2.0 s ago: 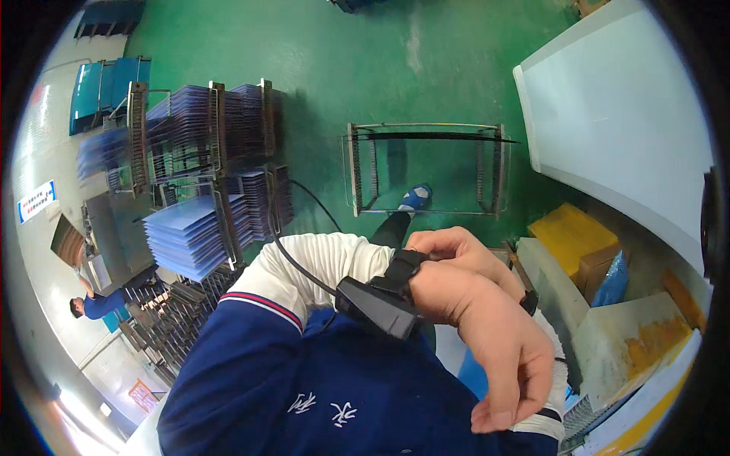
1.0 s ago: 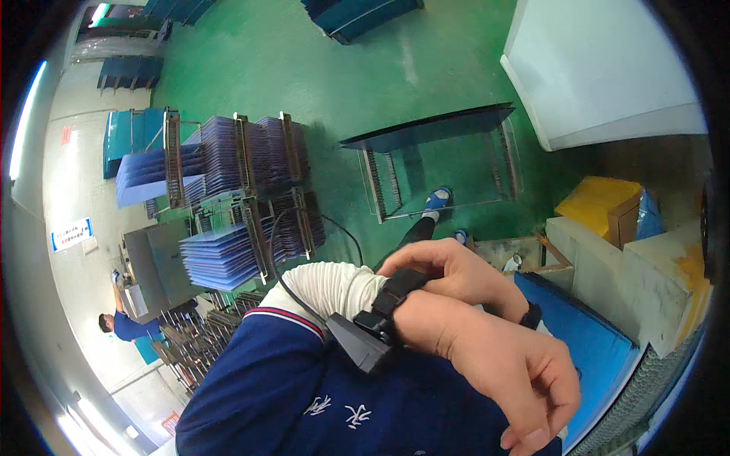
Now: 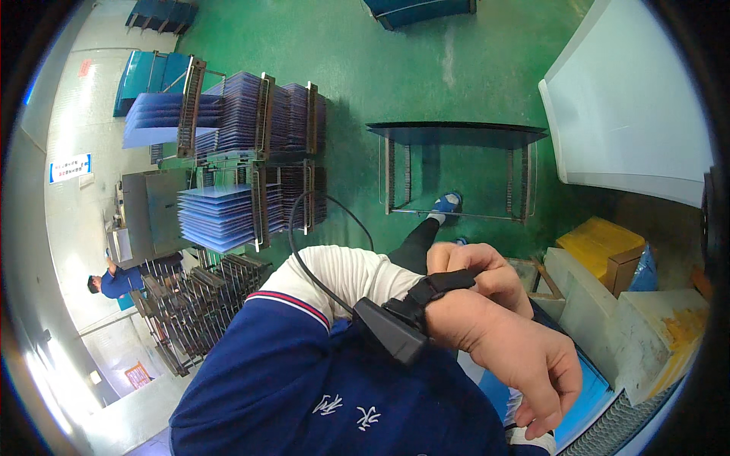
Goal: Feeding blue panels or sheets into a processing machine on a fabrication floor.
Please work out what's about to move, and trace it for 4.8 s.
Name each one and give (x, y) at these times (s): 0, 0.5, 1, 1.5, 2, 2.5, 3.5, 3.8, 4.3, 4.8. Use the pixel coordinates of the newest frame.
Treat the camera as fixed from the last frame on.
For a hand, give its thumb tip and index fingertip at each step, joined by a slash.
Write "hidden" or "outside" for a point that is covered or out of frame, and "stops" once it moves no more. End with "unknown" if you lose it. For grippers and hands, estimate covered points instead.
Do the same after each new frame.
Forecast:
stack of blue panels: (456, 133) (456, 133) (456, 133) (456, 133) (456, 133) (456, 133) (454, 129) (453, 129) (457, 116) (454, 260)
left hand: (557, 426)/(547, 433) (548, 414)/(540, 419) (620, 293)/(611, 312) (595, 151)/(602, 170) (562, 143)/(573, 164) (452, 134)/(453, 138) (420, 143)/(426, 132) (417, 139)/(421, 137) (397, 124)/(402, 121) (418, 218)/(418, 205)
right hand: (484, 289)/(470, 279) (435, 276)/(425, 271) (424, 289)/(415, 281) (419, 276)/(409, 261) (440, 226)/(436, 201) (510, 167)/(505, 172) (485, 144)/(484, 141) (487, 141)/(486, 142) (504, 135)/(506, 138) (499, 338)/(508, 340)

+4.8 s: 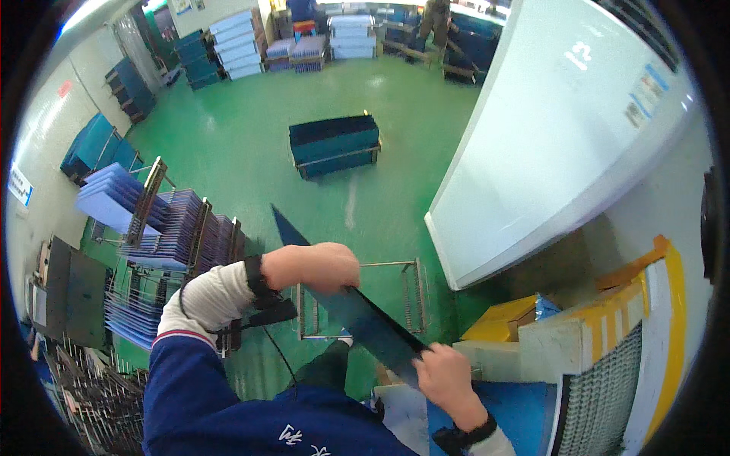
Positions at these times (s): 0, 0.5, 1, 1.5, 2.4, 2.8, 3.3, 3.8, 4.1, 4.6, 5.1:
stack of blue panels: (367, 319) outside outside (483, 451) (496, 446) stops
blue panel: hidden hidden hidden hidden outside outside outside (594, 435) (604, 423) stops
left hand: (340, 291)/(339, 284) outside/(462, 453) outside (497, 429)/(512, 424) (342, 365)/(349, 356) (307, 320)/(310, 321) (299, 333)/(301, 333) (302, 349)/(302, 350) (298, 352)/(300, 352) (308, 353)/(308, 355) (303, 360)/(302, 362)
right hand: (416, 365)/(425, 367) outside outside outside outside outside outside outside (574, 452)/(569, 449) (574, 428)/(586, 426) (584, 421)/(597, 419)

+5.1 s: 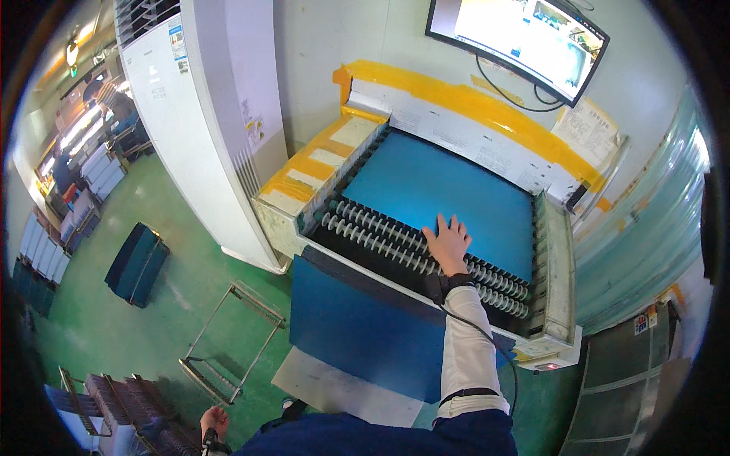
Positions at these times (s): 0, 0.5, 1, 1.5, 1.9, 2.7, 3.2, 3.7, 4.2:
blue panel: (371, 325) (371, 325) (371, 325) (371, 325) (371, 325) (368, 331) (365, 346) (395, 359) (452, 299)
left hand: (213, 408)/(213, 409) (209, 405)/(211, 406) (211, 404)/(214, 403) (211, 400)/(213, 400) (208, 413)/(211, 413) (212, 409)/(214, 410) (205, 368)/(210, 369) (209, 384)/(209, 388) (215, 382)/(217, 383)
right hand: (426, 231)/(442, 216) (431, 225)/(445, 212) (456, 233)/(452, 229) (427, 288)/(420, 287) (407, 316)/(408, 305) (395, 317)/(401, 314) (388, 379)/(399, 368) (449, 421)/(456, 407) (489, 412)/(488, 400)

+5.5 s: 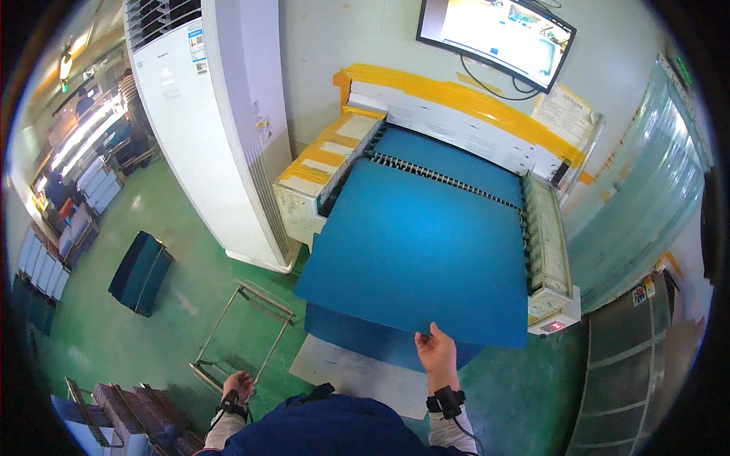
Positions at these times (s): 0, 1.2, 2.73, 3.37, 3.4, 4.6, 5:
blue panel: (424, 249) (431, 236) (429, 225) (429, 223) (428, 224) (350, 242) (350, 242)
left hand: (239, 373)/(242, 373) (240, 378)/(244, 378) (240, 383)/(243, 384) (239, 384)/(242, 384) (238, 385)/(242, 384) (201, 292)/(206, 292) (155, 300)/(159, 299)
right hand: (434, 324)/(432, 325) (438, 306)/(435, 309) (439, 293)/(436, 294) (442, 287)/(439, 286) (442, 287)/(439, 286) (221, 365)/(215, 369) (173, 372)/(169, 378)

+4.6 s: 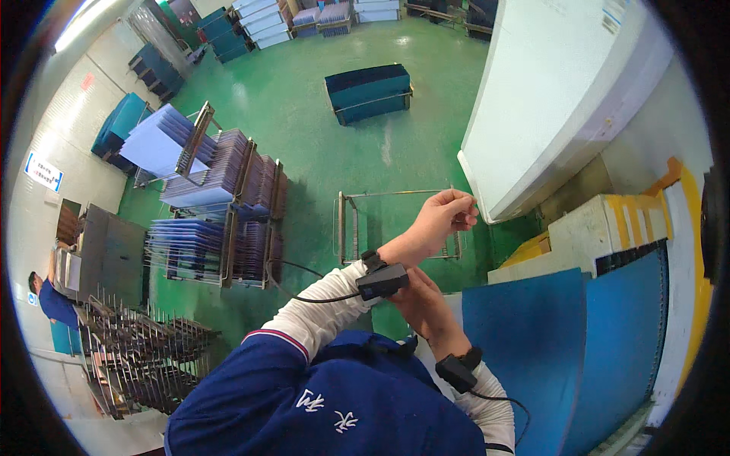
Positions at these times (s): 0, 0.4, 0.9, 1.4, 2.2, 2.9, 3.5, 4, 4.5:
slotted metal rack: (397, 226) (397, 226) (397, 226) (397, 226) (397, 226) (397, 226) (385, 226) (379, 238) (376, 237)
left hand: (468, 199)/(472, 203) (403, 144)/(408, 147) (358, 149)/(362, 150) (360, 145)/(361, 146) (367, 159)/(370, 160) (347, 244)/(347, 247) (372, 275)/(373, 281) (373, 278)/(377, 281) (375, 286)/(380, 285)
right hand: (411, 274)/(397, 265) (349, 217)/(335, 214) (326, 218)/(329, 208) (332, 189)/(330, 186) (381, 191)/(382, 194) (449, 244)/(449, 246) (368, 194)/(371, 201) (370, 198)/(373, 201) (371, 195)/(369, 197)

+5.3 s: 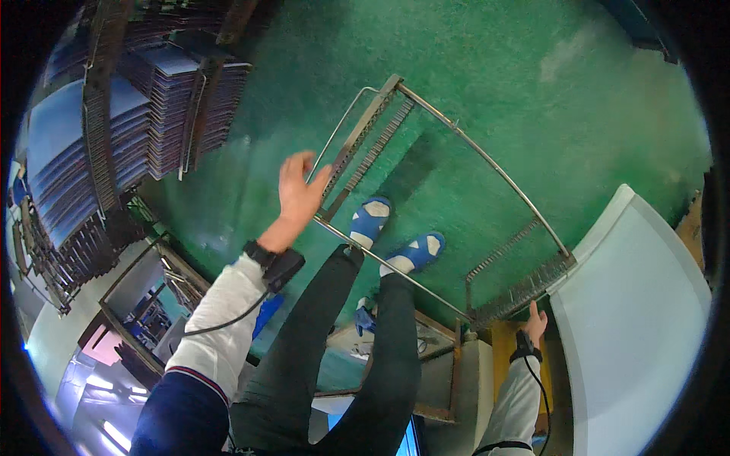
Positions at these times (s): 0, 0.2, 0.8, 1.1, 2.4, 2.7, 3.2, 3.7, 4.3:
slotted metal rack: (439, 205) (426, 207) (402, 334) (256, 433) hidden hidden hidden hidden hidden
left hand: (322, 170)/(310, 165) (335, 149)/(320, 152) (266, 288)/(254, 277) (157, 357)/(163, 338) unknown
right hand: (528, 297)/(530, 302) (511, 290)/(504, 299) (524, 358)/(515, 351) (570, 423)/(546, 427) unknown

